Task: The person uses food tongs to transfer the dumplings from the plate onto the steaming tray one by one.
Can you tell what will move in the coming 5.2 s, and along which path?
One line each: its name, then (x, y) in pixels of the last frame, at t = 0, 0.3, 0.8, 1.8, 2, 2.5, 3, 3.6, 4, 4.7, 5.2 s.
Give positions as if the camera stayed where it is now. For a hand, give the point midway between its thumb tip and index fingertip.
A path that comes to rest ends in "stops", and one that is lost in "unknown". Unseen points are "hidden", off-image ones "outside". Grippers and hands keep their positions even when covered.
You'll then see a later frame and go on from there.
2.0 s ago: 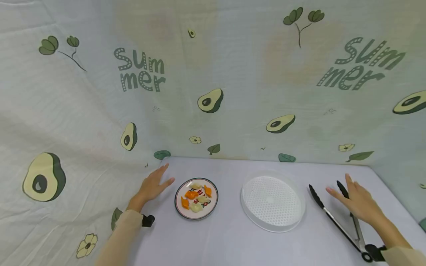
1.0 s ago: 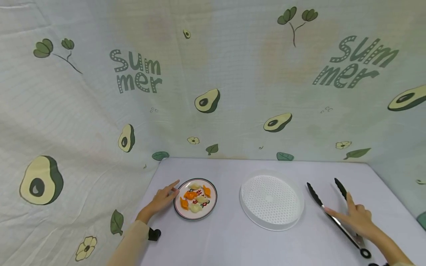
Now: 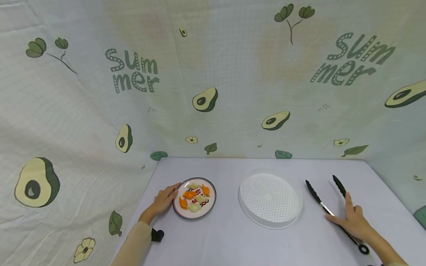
black-tipped metal tongs: (339, 215) (339, 214) (339, 214) (340, 201) (332, 198) (306, 194) (279, 196) (256, 199) (240, 206) (228, 207) (227, 205)
right hand: (345, 206) (345, 206) (345, 206) (345, 192) (337, 189) (309, 188) (279, 191) (255, 192) (237, 201) (225, 204) (224, 204)

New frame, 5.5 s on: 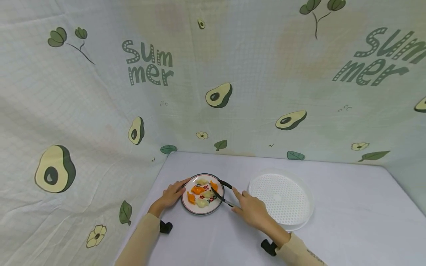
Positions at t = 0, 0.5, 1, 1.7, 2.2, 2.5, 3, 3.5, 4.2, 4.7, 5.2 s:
black-tipped metal tongs: (236, 203) (235, 205) (235, 205) (235, 204) (241, 203) (249, 203) (271, 201) (288, 201) stops
orange dumpling: (214, 186) (214, 186) (214, 186) (215, 185) (218, 181) (226, 179) (246, 175) (264, 176) (271, 181) stops
right hand: (233, 202) (231, 203) (231, 204) (232, 203) (237, 201) (246, 200) (269, 198) (286, 200) (292, 201) stops

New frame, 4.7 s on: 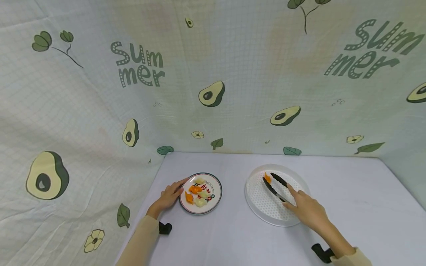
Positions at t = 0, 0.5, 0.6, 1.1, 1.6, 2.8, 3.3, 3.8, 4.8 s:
black-tipped metal tongs: (289, 198) (287, 197) (285, 198) (268, 202) (250, 206) (230, 203) (227, 204) stops
right hand: (289, 197) (287, 197) (285, 197) (268, 200) (247, 205) (227, 204) (224, 206) stops

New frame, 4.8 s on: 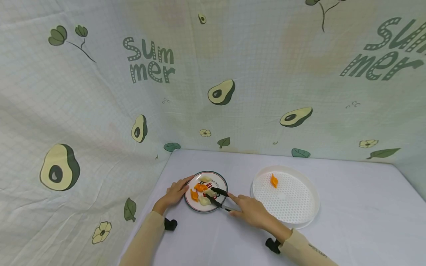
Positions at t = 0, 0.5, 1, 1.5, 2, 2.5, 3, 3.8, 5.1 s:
black-tipped metal tongs: (233, 205) (234, 205) (237, 204) (244, 203) (260, 201) (283, 201) (300, 202) (308, 204) (308, 201)
pale cream dumpling: (211, 193) (212, 193) (214, 190) (219, 186) (235, 180) (258, 177) (275, 176) (289, 181) hidden
right hand: (230, 207) (231, 207) (233, 206) (241, 202) (258, 200) (283, 200) (299, 201) (309, 202) (310, 199)

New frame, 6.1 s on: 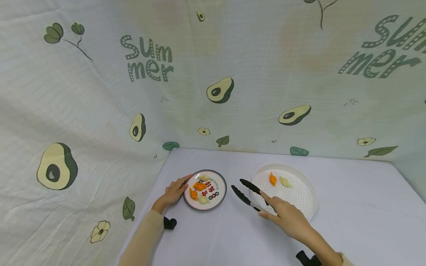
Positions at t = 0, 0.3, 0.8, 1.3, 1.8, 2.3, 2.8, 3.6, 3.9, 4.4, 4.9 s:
black-tipped metal tongs: (263, 205) (250, 208) (235, 210) (228, 210) (227, 210) (228, 210) (229, 210) (234, 208) (240, 205) (256, 203) (269, 202)
pale cream dumpling: (203, 199) (203, 199) (203, 199) (203, 199) (205, 198) (205, 198) (205, 197) (209, 192) (214, 188) (230, 183) (244, 180)
right hand: (262, 204) (248, 207) (231, 212) (223, 212) (223, 212) (224, 213) (224, 212) (229, 208) (236, 206) (253, 202) (268, 201)

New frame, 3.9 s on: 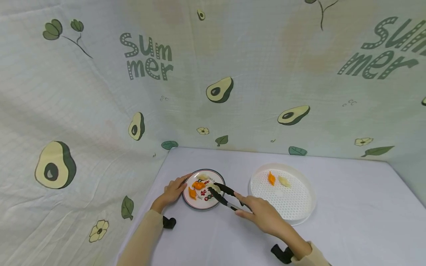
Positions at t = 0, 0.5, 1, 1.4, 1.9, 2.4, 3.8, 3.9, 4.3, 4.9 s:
black-tipped metal tongs: (239, 205) (256, 202) (268, 201) (279, 202) (284, 203) (285, 202) (287, 200) (287, 199) (283, 197) (264, 198)
pale cream dumpling: (214, 187) (230, 182) (243, 179) (253, 179) (261, 180) (264, 182) stops
right hand: (236, 205) (252, 201) (267, 201) (278, 201) (283, 203) (284, 202) (286, 201) (287, 200) (282, 197) (262, 196)

